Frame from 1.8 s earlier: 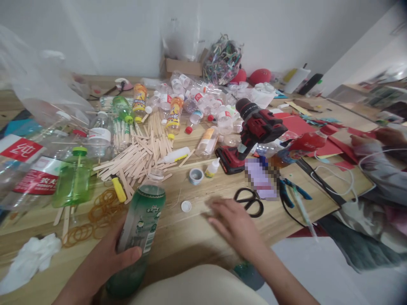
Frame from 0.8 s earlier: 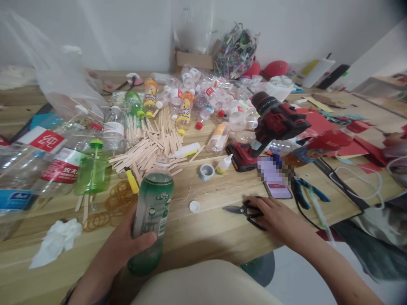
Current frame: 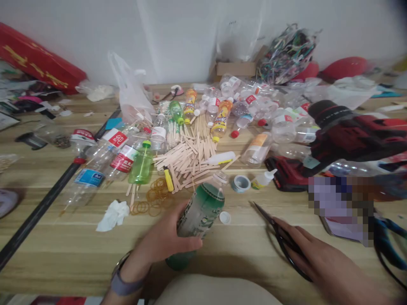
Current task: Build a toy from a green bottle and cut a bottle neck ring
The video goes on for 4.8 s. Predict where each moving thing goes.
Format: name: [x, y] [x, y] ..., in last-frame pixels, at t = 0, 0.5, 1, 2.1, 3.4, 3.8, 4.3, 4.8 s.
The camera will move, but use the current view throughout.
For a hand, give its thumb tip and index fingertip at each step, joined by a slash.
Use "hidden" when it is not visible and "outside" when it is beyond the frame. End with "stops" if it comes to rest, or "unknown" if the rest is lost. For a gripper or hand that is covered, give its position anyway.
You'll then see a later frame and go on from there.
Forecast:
green-labelled plastic bottle: [196, 220] [196, 241] [178, 248] [175, 244] [189, 249] [190, 257] [189, 269] [189, 264]
black scissors: [282, 238] [266, 214] [247, 207] [249, 216] [277, 252] [250, 218] [235, 225] [236, 220]
left hand: [206, 244]/[201, 203] [192, 265]/[200, 216] [208, 238]/[208, 205] [202, 223]/[198, 195] [210, 253]/[212, 210] [211, 259]/[214, 215] [215, 274]/[216, 228] [211, 266]/[215, 221]
right hand: [287, 243]/[271, 222] [236, 225]/[248, 194] [226, 207]/[231, 186] [225, 193]/[218, 180] [243, 238]/[227, 234] [240, 223]/[243, 226] [228, 236]/[238, 233] [225, 233]/[244, 241]

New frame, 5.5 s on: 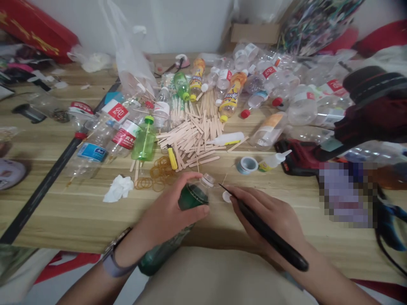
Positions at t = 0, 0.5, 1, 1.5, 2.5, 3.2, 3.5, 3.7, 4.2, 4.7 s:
green-labelled plastic bottle: [174, 225] [174, 224] [174, 224] [174, 226] [179, 227] [182, 229] [182, 230] [182, 230] [175, 235] [172, 234]
black scissors: [256, 221] [241, 223] [245, 228] [244, 227] [262, 240] [257, 241] [259, 238] [254, 244] [241, 252] [265, 247]
left hand: [207, 205]/[202, 178] [206, 204]/[199, 176] [207, 206]/[200, 176] [208, 209]/[202, 179] [207, 216]/[201, 187] [209, 220]/[202, 191] [207, 221]/[203, 190] [204, 220]/[201, 193] [207, 221]/[205, 191] [201, 224]/[207, 192]
right hand: [235, 200]/[223, 190] [232, 200]/[218, 190] [233, 201]/[219, 191] [238, 204]/[220, 195] [248, 210]/[226, 203] [248, 216]/[225, 205] [249, 219]/[225, 209] [253, 217]/[228, 213] [249, 231]/[220, 217] [239, 222]/[224, 217]

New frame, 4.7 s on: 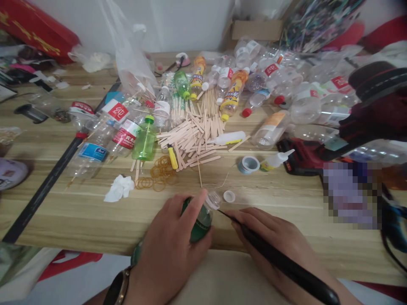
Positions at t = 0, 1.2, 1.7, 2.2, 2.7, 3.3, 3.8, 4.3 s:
green-labelled plastic bottle: [172, 235] [158, 233] [158, 234] [156, 236] [158, 236] [159, 234] [163, 231] [168, 232]
black scissors: [267, 248] [251, 196] [251, 197] [243, 199] [246, 212] [246, 216] [245, 211] [252, 214]
left hand: [201, 224]/[207, 192] [195, 220]/[209, 198] [193, 223]/[210, 199] [194, 224]/[210, 204] [197, 225]/[211, 215] [197, 222]/[212, 211] [200, 219]/[211, 206] [197, 218]/[206, 198]
right hand: [240, 223]/[225, 218] [237, 206]/[247, 217] [238, 207]/[246, 218] [232, 211]/[247, 228] [227, 223]/[242, 231] [227, 216]/[238, 226] [223, 214]/[236, 228] [236, 210]/[229, 214]

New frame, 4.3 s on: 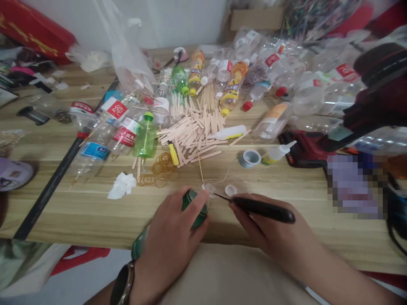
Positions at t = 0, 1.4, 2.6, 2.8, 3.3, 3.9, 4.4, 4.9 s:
green-labelled plastic bottle: [170, 225] [173, 237] [179, 235] [178, 237] [176, 233] [168, 236] [171, 233] [166, 234]
black scissors: [253, 206] [240, 251] [224, 258] [225, 258] [219, 256] [221, 244] [229, 244] [212, 238]
left hand: [199, 212]/[207, 192] [199, 222]/[196, 199] [207, 219]/[206, 207] [209, 220]/[207, 208] [208, 212]/[205, 209] [201, 207]/[199, 200] [206, 208]/[201, 204] [199, 198]/[196, 201]
right hand: [237, 202]/[230, 207] [256, 236]/[226, 224] [237, 231]/[212, 218] [240, 232]/[213, 218] [234, 225]/[210, 214] [224, 213]/[203, 208] [222, 211]/[204, 213] [214, 203]/[198, 190]

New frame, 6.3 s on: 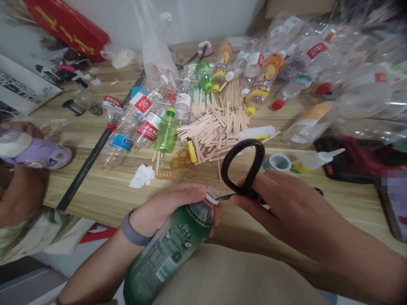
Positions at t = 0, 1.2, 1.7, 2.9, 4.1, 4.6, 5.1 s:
green-labelled plastic bottle: [170, 249] [176, 256] [169, 257] [173, 257] [173, 258] stops
black scissors: [245, 184] [242, 191] [241, 198] [244, 215] [246, 199] [242, 200] [242, 212]
left hand: [208, 188]/[218, 207] [224, 204]/[226, 214] [217, 213]/[219, 204] [217, 214]/[223, 205] [220, 211]/[222, 200] [219, 216]/[228, 207] [215, 215]/[225, 200]
right hand: [238, 186]/[237, 192] [228, 205]/[245, 210] [232, 212]/[228, 213] [222, 211]/[225, 220] [234, 206]/[237, 210] [233, 207]/[235, 209] [224, 216]/[225, 218]

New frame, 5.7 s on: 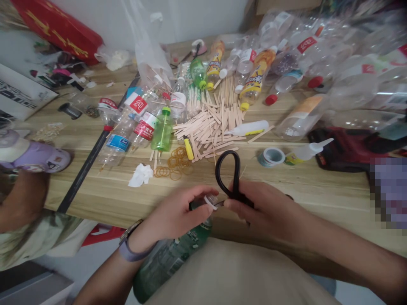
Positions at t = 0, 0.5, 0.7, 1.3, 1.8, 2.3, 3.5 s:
green-labelled plastic bottle: [172, 252] [173, 252] [173, 252] [172, 251] [172, 243] [178, 229] [187, 217]
black scissors: [235, 191] [237, 201] [237, 204] [236, 206] [240, 182] [233, 233] [225, 206]
left hand: [211, 205]/[220, 194] [211, 206]/[218, 189] [211, 206]/[217, 189] [209, 206]/[215, 193] [206, 195]/[210, 185] [203, 186]/[206, 172] [219, 191]/[218, 180]
right hand: [224, 200]/[232, 206] [217, 204]/[224, 212] [217, 203]/[223, 212] [215, 202]/[224, 212] [225, 189]/[234, 204] [234, 205]/[222, 209] [232, 175]/[219, 147]

